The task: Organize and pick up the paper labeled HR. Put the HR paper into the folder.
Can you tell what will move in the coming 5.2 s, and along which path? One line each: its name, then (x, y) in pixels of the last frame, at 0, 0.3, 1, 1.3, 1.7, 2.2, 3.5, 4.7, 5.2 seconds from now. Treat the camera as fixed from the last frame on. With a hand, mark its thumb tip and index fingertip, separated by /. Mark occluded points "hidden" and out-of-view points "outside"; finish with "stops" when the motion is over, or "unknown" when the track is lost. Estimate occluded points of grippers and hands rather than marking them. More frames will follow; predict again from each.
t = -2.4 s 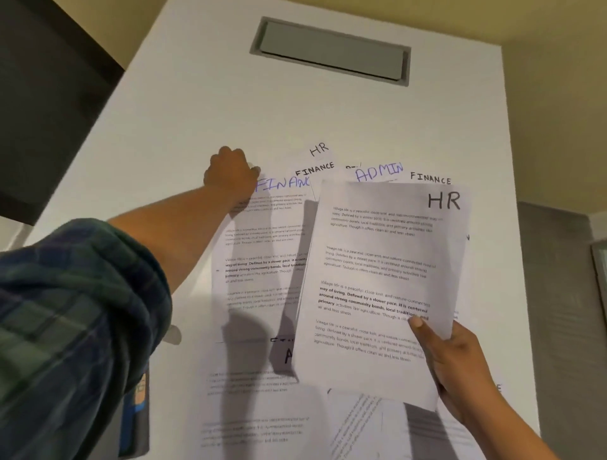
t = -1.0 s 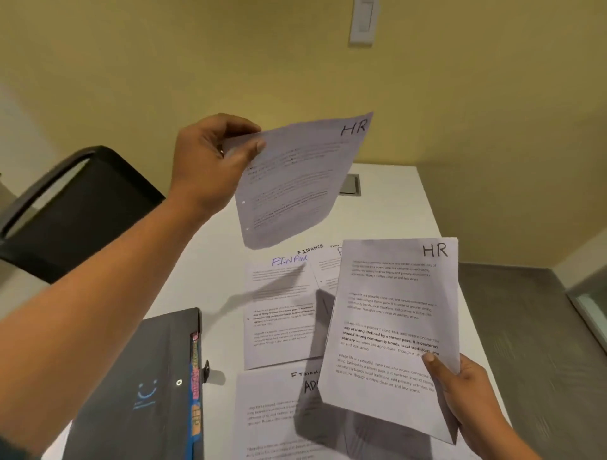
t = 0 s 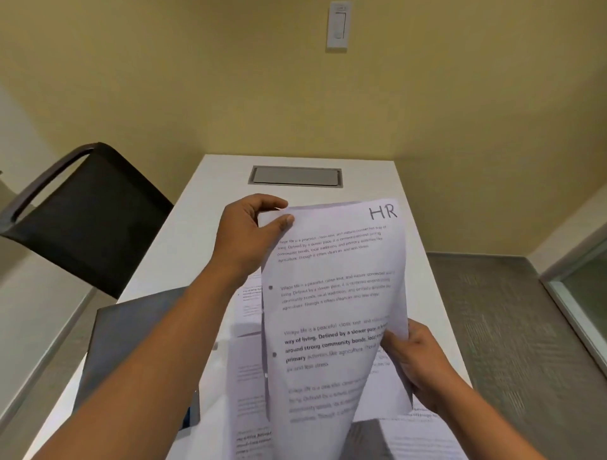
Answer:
stack of papers labeled HR: (381, 394) (392, 399) (336, 317) (321, 321) (312, 311) (325, 353) (285, 366) (284, 396) (328, 397)
single sheet labeled HR: (327, 318) (319, 320) (310, 320) (310, 321) (312, 313) (325, 355) (284, 368) (284, 396) (328, 397)
black expanding folder with smiley: (123, 337) (123, 337) (123, 337) (123, 337) (123, 337) (123, 337) (123, 337) (123, 337) (72, 402)
left hand: (290, 216)/(287, 203) (283, 214)/(278, 196) (245, 253)/(269, 261) (275, 316)/(273, 300) (282, 334)/(270, 319) (292, 351)/(285, 336) (246, 359)/(246, 349) (203, 371)/(197, 371) (174, 422)/(163, 405)
right hand: (368, 321)/(363, 330) (366, 344)/(351, 337) (358, 325)/(348, 323) (356, 316)/(350, 307) (352, 330)/(345, 324) (355, 347)/(351, 337) (321, 364)/(318, 361) (316, 412)/(310, 414) (360, 408)/(357, 417)

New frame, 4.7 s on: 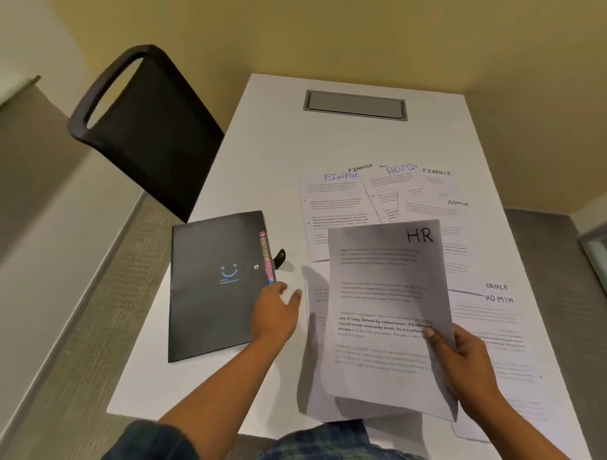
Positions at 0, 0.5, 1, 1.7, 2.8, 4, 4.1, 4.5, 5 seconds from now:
stack of papers labeled HR: (389, 313) (431, 318) (446, 319) (435, 295) (372, 283) (333, 247) (331, 244) (308, 241) (314, 246)
single sheet labeled HR: (389, 313) (431, 318) (446, 319) (435, 295) (372, 283) (333, 247) (331, 244) (308, 241) (314, 246)
black expanding folder with smiley: (220, 283) (233, 285) (236, 287) (232, 280) (219, 263) (232, 262) (233, 261) (231, 262) (227, 266)
left hand: (299, 287)/(288, 287) (266, 329)/(252, 315) (245, 323)/(240, 290) (248, 312)/(220, 273) (229, 312)/(227, 271) (237, 323)/(248, 277) (242, 321)/(252, 277) (250, 325)/(259, 279) (253, 326)/(260, 274)
right hand: (426, 329)/(420, 330) (467, 329)/(463, 337) (481, 331)/(476, 335) (467, 314)/(464, 319) (407, 303)/(399, 301) (377, 246)/(362, 254) (376, 241)/(359, 247) (346, 234)/(323, 242) (362, 245)/(339, 258)

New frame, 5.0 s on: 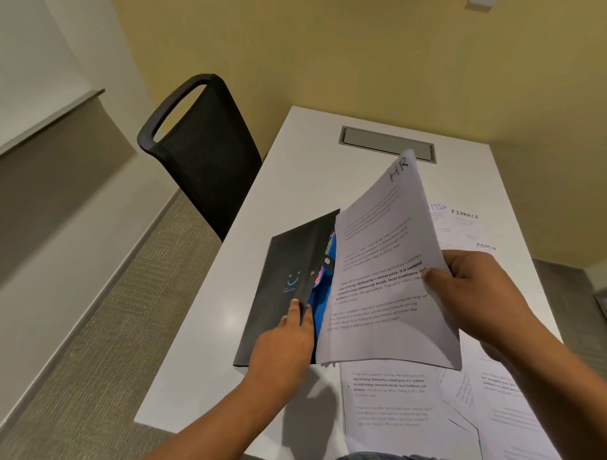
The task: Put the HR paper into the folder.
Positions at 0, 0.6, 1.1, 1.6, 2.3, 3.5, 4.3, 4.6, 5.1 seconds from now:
stack of papers labeled HR: (384, 275) (404, 294) (372, 284) (379, 265) (381, 259) (382, 309) (373, 281) (360, 265) (356, 255)
single sheet labeled HR: (384, 275) (404, 294) (372, 284) (379, 265) (381, 259) (382, 309) (373, 281) (360, 265) (356, 255)
black expanding folder with smiley: (287, 285) (289, 262) (294, 240) (294, 249) (294, 257) (298, 276) stops
left hand: (301, 346)/(312, 295) (298, 319)/(301, 269) (332, 293)/(318, 250) (321, 301)/(315, 259) (317, 312)/(308, 266) (344, 330)/(327, 278) (334, 333)/(323, 284) (341, 337)/(325, 286) (325, 335)/(317, 281)
right hand: (433, 279)/(410, 289) (459, 294)/(432, 308) (418, 280)/(401, 293) (433, 263)/(417, 275) (448, 264)/(435, 271) (394, 260)/(391, 270) (398, 227)/(394, 239) (378, 217)/(375, 227) (389, 220)/(381, 230)

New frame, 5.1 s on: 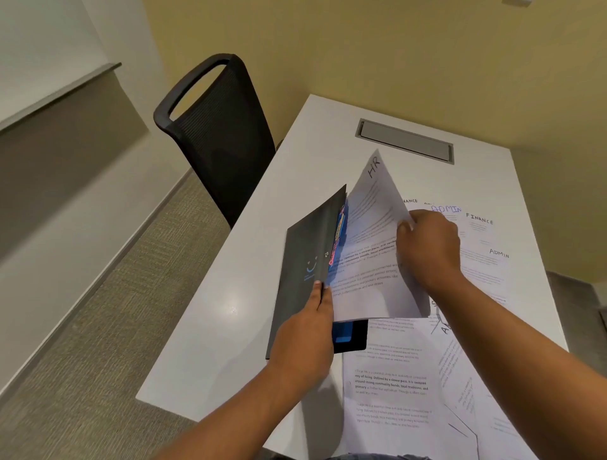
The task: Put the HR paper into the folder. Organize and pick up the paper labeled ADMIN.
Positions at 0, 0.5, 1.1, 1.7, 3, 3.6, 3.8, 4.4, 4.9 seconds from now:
stack of papers labeled HR: (372, 251) (370, 256) (357, 263) (343, 273) hidden hidden hidden hidden hidden
single sheet labeled HR: (372, 251) (370, 256) (357, 263) (343, 273) hidden hidden hidden hidden hidden
black expanding folder with smiley: (308, 267) (306, 265) (307, 261) (314, 259) (305, 271) (278, 280) stops
left hand: (333, 330)/(329, 275) (328, 324)/(324, 271) (342, 325)/(327, 268) (368, 329)/(327, 267) (332, 315)/(328, 281) (309, 347)/(312, 311) (323, 351)/(312, 313) (380, 375)/(360, 337) (419, 420)/(385, 364)
right hand: (409, 219)/(399, 228) (405, 227)/(396, 236) (364, 253)/(381, 232) (370, 266)/(376, 252) (358, 288)/(351, 279) (401, 338)/(400, 331) (422, 358)/(423, 350) (492, 400)/(493, 386) (529, 449)/(536, 410)

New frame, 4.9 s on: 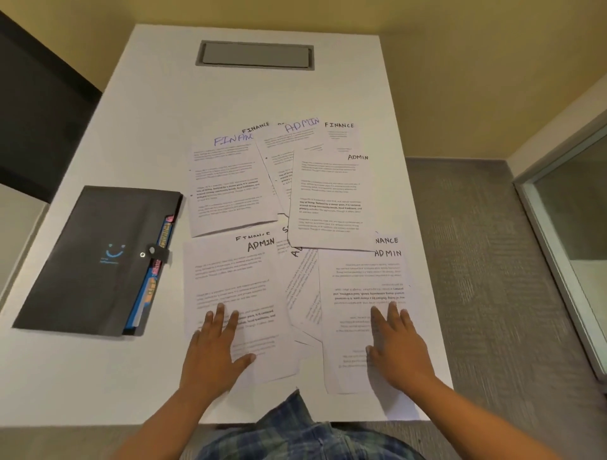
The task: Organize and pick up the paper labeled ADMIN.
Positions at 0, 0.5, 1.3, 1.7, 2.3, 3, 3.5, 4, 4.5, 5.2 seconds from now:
sheet labeled ADMIN in bold black: (237, 308) (237, 308) (235, 317) (231, 314) (194, 307) (151, 220) (228, 172) (257, 170) (237, 154) hidden
sheet labeled ADMIN with upside-down text: (365, 313) (365, 313) (373, 319) (384, 322) (317, 287) (178, 264) (195, 287) (241, 283) (247, 246) (241, 207)
left hand: (256, 349)/(228, 307) (241, 330)/(215, 311) (219, 329)/(185, 334) (182, 318)/(189, 333) (141, 296)/(152, 288) (134, 257)/(154, 254) (170, 286)/(177, 267) (195, 272)/(205, 260) (194, 247)/(204, 240) (195, 211)/(206, 210)
right hand: (368, 339)/(378, 302) (396, 331)/(407, 315) (406, 327)/(409, 325) (425, 331)/(425, 326) (374, 312)/(367, 316) (247, 282)/(245, 273) (268, 291)/(262, 284) (294, 286)/(291, 279) (333, 230)/(323, 242) (345, 220)/(370, 224)

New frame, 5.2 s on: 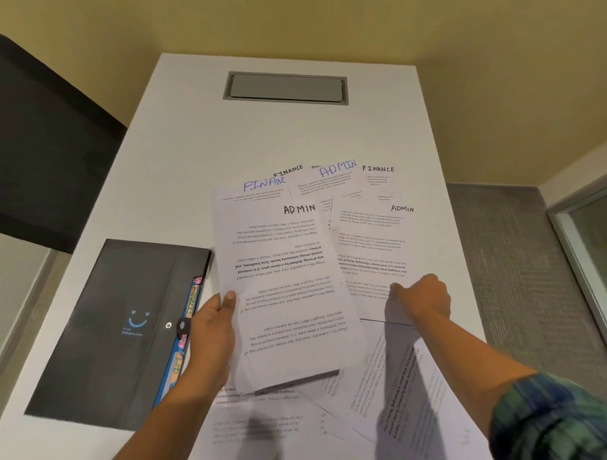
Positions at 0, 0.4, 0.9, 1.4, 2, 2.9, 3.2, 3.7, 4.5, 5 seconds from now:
sheet labeled ADMIN with upside-down text: (285, 289) (280, 287) (268, 294) (265, 299) (267, 293) (226, 282) (212, 301) (189, 296) (220, 373) (230, 377)
sheet labeled ADMIN in small black letters: (377, 254) (378, 252) (348, 223) (335, 237) (336, 237) (331, 336) (329, 360) (318, 368) (347, 371) (360, 340)
sheet labeled ADMIN in blue: (324, 188) (324, 188) (324, 188) (324, 188) (330, 179) (312, 199) (303, 199) (286, 200) (287, 194) (264, 270)
left hand: (233, 293)/(244, 289) (226, 295)/(239, 291) (217, 297)/(226, 295) (217, 301)/(228, 298) (219, 294)/(228, 291) (239, 330)/(254, 318) (225, 328)/(238, 315) (211, 314)/(231, 305) (212, 315)/(228, 300) (238, 316)/(247, 295)
right hand: (391, 286)/(419, 291) (417, 269)/(415, 274) (390, 230)/(389, 236) (358, 251)/(389, 240) (369, 238)/(381, 241) (398, 344)/(386, 334) (398, 369)/(386, 349) (394, 376)/(392, 361) (423, 360)/(409, 358) (411, 315)/(409, 318)

